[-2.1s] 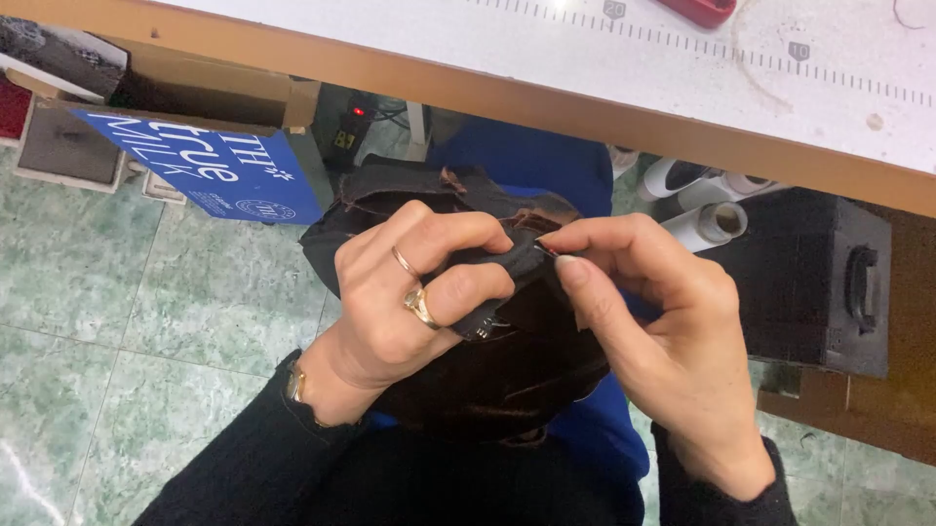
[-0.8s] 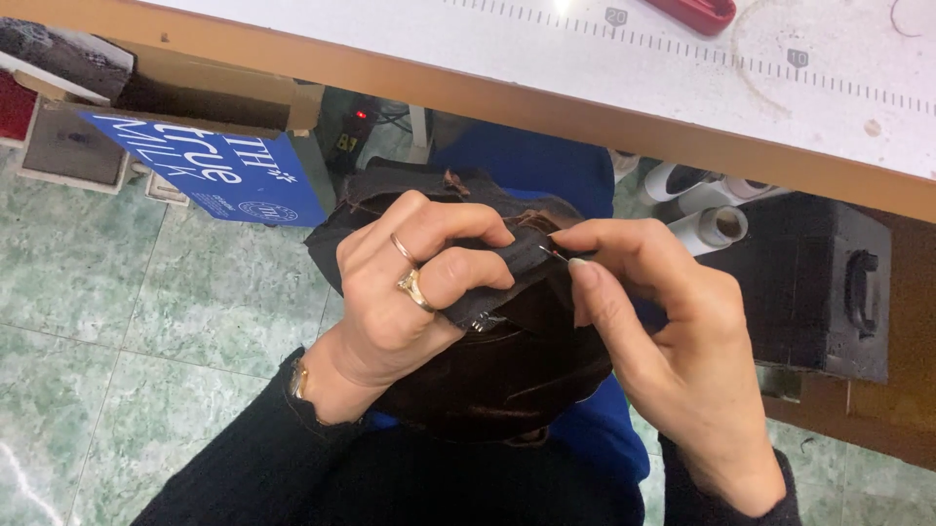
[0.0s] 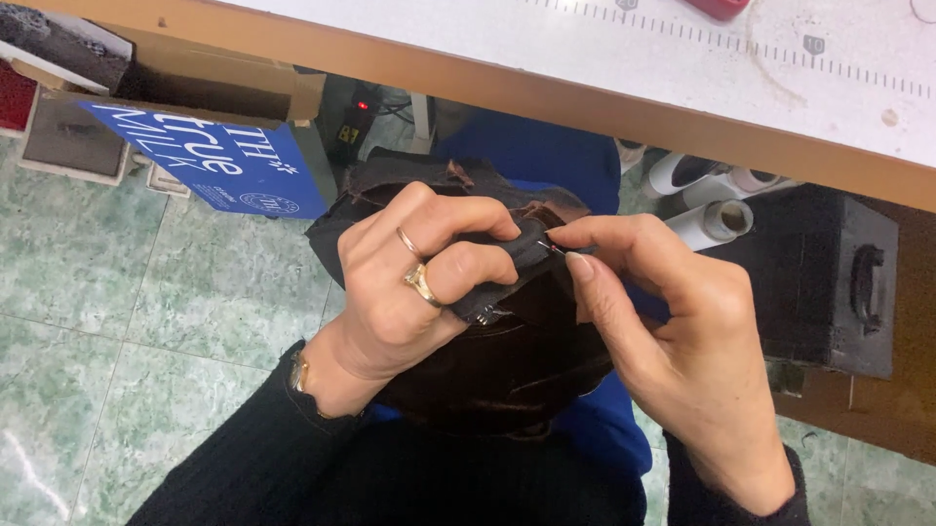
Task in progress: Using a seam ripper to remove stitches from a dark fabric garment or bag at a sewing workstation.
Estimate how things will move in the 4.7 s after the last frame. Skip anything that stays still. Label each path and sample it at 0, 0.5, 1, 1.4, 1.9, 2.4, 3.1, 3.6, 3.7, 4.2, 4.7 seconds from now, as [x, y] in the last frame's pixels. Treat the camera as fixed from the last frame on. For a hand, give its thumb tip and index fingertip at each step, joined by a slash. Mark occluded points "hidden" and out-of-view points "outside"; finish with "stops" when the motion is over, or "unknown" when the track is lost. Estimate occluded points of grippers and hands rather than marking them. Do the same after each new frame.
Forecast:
dark fabric garment with zipper: [500, 326] [501, 325] [492, 311] [464, 308] [490, 318] [495, 319] [495, 319] [505, 321] [504, 322] [507, 323] [511, 325]
blue-handled seam ripper: [560, 253] [560, 251] [601, 233] [568, 230] [557, 258] [571, 245] [559, 257] [551, 265] [550, 266] [611, 282] [578, 245]
left hand: [525, 247]/[505, 268] [523, 245]/[502, 268] [475, 226]/[471, 251] [429, 198]/[376, 213] [480, 260]/[460, 286] [484, 266]/[471, 293] [505, 261]/[510, 266] [505, 261]/[511, 258] [506, 260]/[512, 257] [506, 263]/[510, 262] [511, 266]/[515, 251]
right hand: [580, 262]/[561, 244] [576, 260]/[563, 241] [538, 239]/[532, 224] [515, 222]/[526, 234] [505, 243]/[509, 244] [526, 226]/[531, 233] [591, 268]/[559, 248] [566, 284]/[556, 274] [567, 282]/[557, 272] [588, 267]/[587, 252] [545, 247]/[555, 251]

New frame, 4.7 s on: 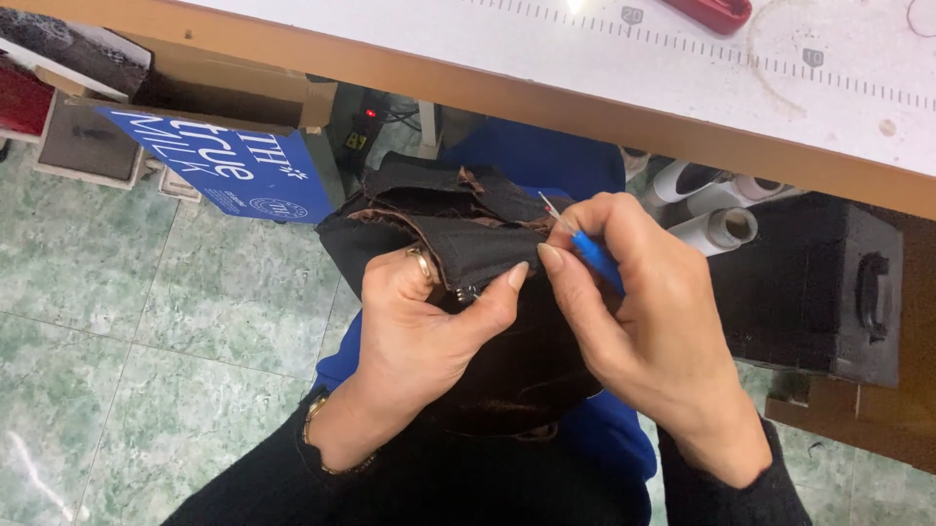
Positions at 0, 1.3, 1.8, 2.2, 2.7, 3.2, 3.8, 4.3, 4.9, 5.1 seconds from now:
blue-handled seam ripper: [585, 248] [568, 270] [547, 268] [548, 269] [549, 269] [546, 265] [595, 321] stops
right hand: [554, 250]/[563, 254] [578, 283]/[560, 240] [561, 284]/[545, 248] [562, 282]/[545, 250] [563, 282]/[542, 253] [557, 279]/[541, 252] [564, 272]/[549, 249] [551, 280]/[544, 247] stops

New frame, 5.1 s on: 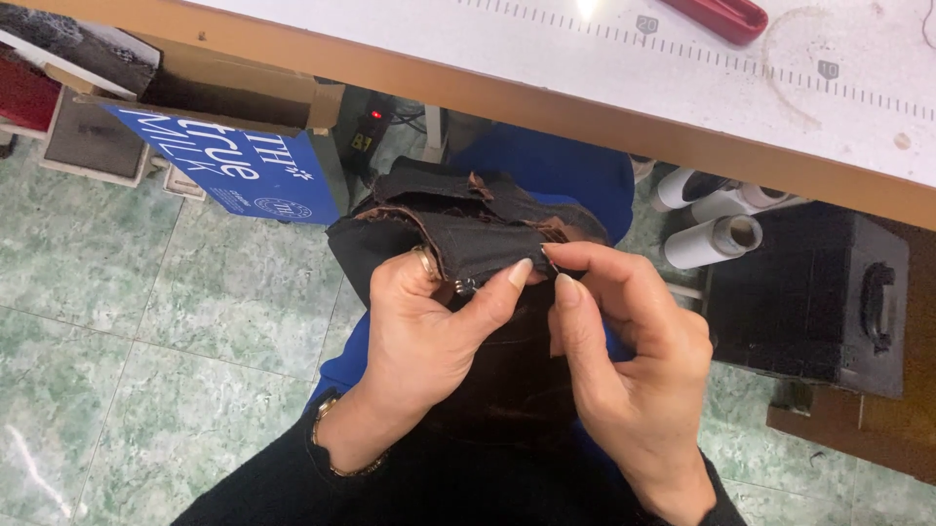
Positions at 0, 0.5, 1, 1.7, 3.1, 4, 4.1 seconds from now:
blue-handled seam ripper: [605, 330] [605, 331] [604, 329] [596, 329] [583, 330] [593, 329] [593, 329]

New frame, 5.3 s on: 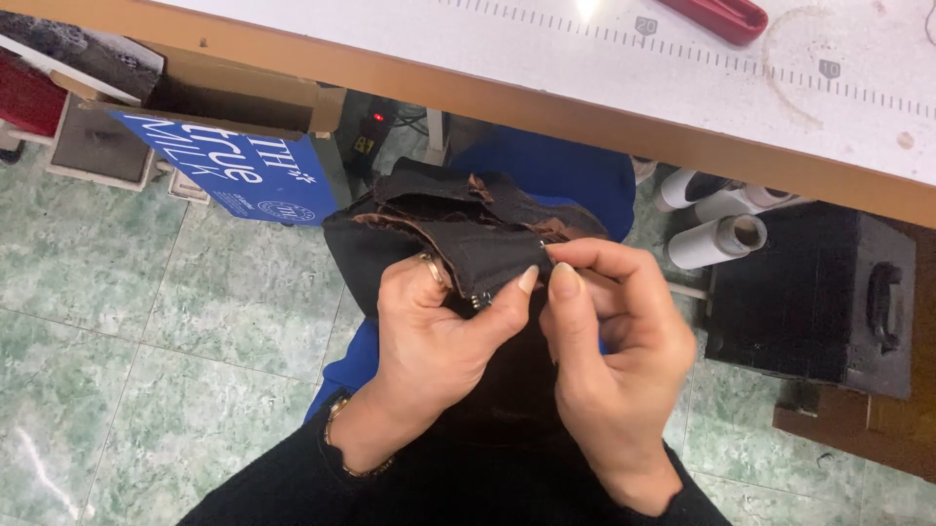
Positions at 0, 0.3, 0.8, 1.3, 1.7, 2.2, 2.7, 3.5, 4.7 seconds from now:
dark fabric garment with zipper: [526, 330] [536, 328] [517, 325] [501, 328] [512, 328] [507, 334] [543, 347] [526, 347] [530, 346]
blue-handled seam ripper: [600, 342] [622, 323] [664, 287] [636, 294] outside [621, 202] [817, 341] [663, 316] [657, 295]
left hand: [530, 273]/[533, 260] [532, 273]/[526, 274] [517, 267]/[525, 274] [490, 273]/[500, 272] [473, 305]/[477, 305] [482, 313]/[509, 314] [515, 347]/[517, 327] [532, 296]/[553, 292] [527, 287]/[536, 314]
right hand: [564, 274]/[559, 263] [675, 268]/[634, 268] [559, 284]/[585, 254] [537, 288]/[557, 219] outside/[434, 518] [504, 244]/[488, 190] [679, 327]/[694, 319] [549, 310]/[562, 269] [548, 289]/[549, 279]

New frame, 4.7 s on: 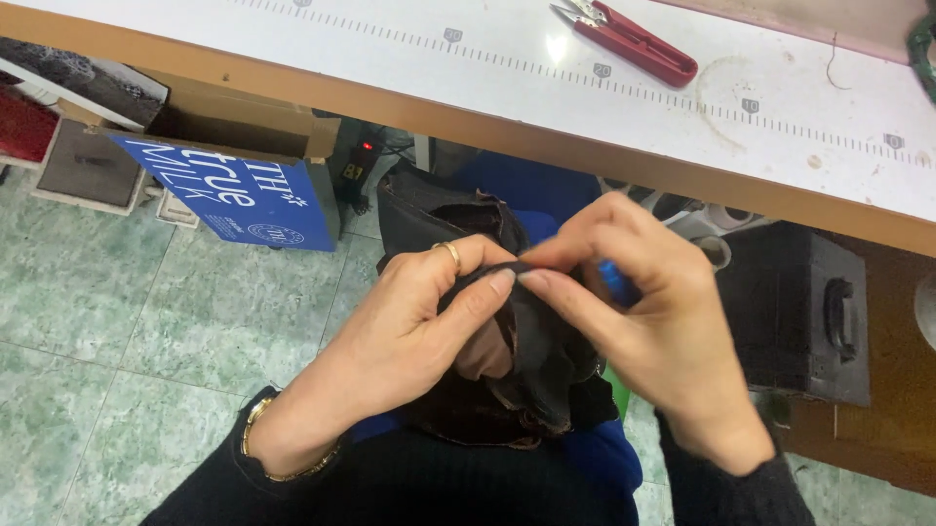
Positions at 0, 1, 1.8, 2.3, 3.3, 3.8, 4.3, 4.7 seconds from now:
dark fabric garment with zipper: [512, 324] [511, 322] [514, 321] [511, 321] [514, 315] [539, 321] [571, 330] [570, 331]
blue-handled seam ripper: [611, 278] [659, 274] [713, 279] [624, 280] [669, 259] [687, 277] [645, 331] [642, 339]
left hand: [509, 275]/[516, 301] [503, 276]/[508, 305] [505, 273]/[508, 299] [505, 275]/[505, 306] [492, 269]/[507, 284] [549, 281]/[537, 273] [553, 297]/[566, 312] [552, 300]/[559, 315]
right hand: [525, 277]/[526, 268] [556, 274]/[564, 276] [604, 272]/[612, 221] [548, 279]/[555, 269] [612, 263]/[586, 237] [609, 275]/[612, 259] [619, 322]/[601, 294] [610, 329]/[598, 294]

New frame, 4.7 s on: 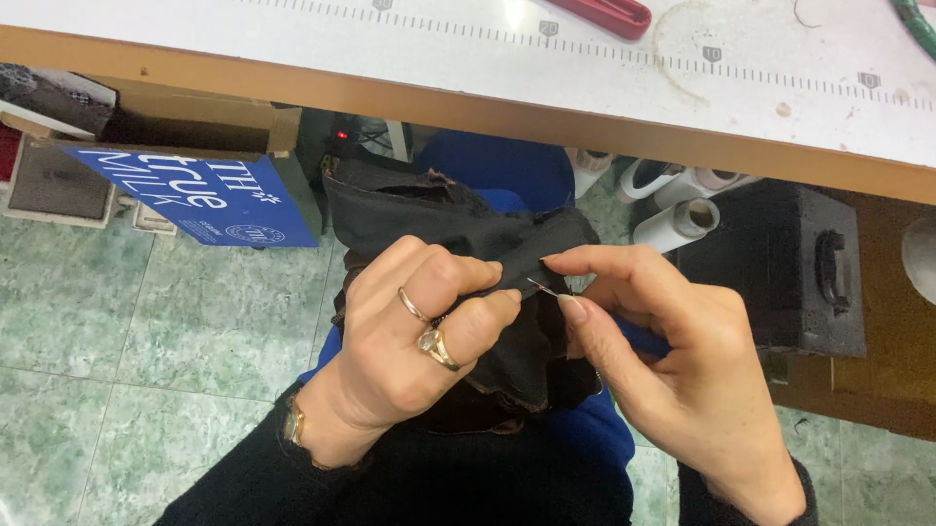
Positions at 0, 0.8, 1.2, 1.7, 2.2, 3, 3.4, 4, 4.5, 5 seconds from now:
dark fabric garment with zipper: [524, 314] [517, 313] [516, 313] [515, 304] [515, 303] [511, 307] [487, 304] [484, 302] [475, 301] [473, 301]
blue-handled seam ripper: [603, 316] [606, 318] [608, 290] [700, 233] [681, 255] [623, 255] [743, 220] [611, 231] [610, 279] [565, 279]
left hand: [502, 282]/[511, 298] [497, 282]/[505, 301] [496, 284]/[504, 303] [495, 286]/[496, 309] [497, 295]/[496, 314] [499, 297]/[475, 332] [457, 268]/[443, 301] [480, 245]/[498, 250] [478, 235]/[492, 254] [471, 238]/[494, 249]
right hand: [568, 308]/[554, 272] [561, 300]/[554, 268] [562, 291]/[569, 259] [640, 218]/[648, 219] [598, 256]/[581, 218] [555, 263]/[573, 276] [675, 208]/[685, 201] [544, 230]/[549, 246] [558, 256]/[529, 221] [526, 265]/[517, 231]

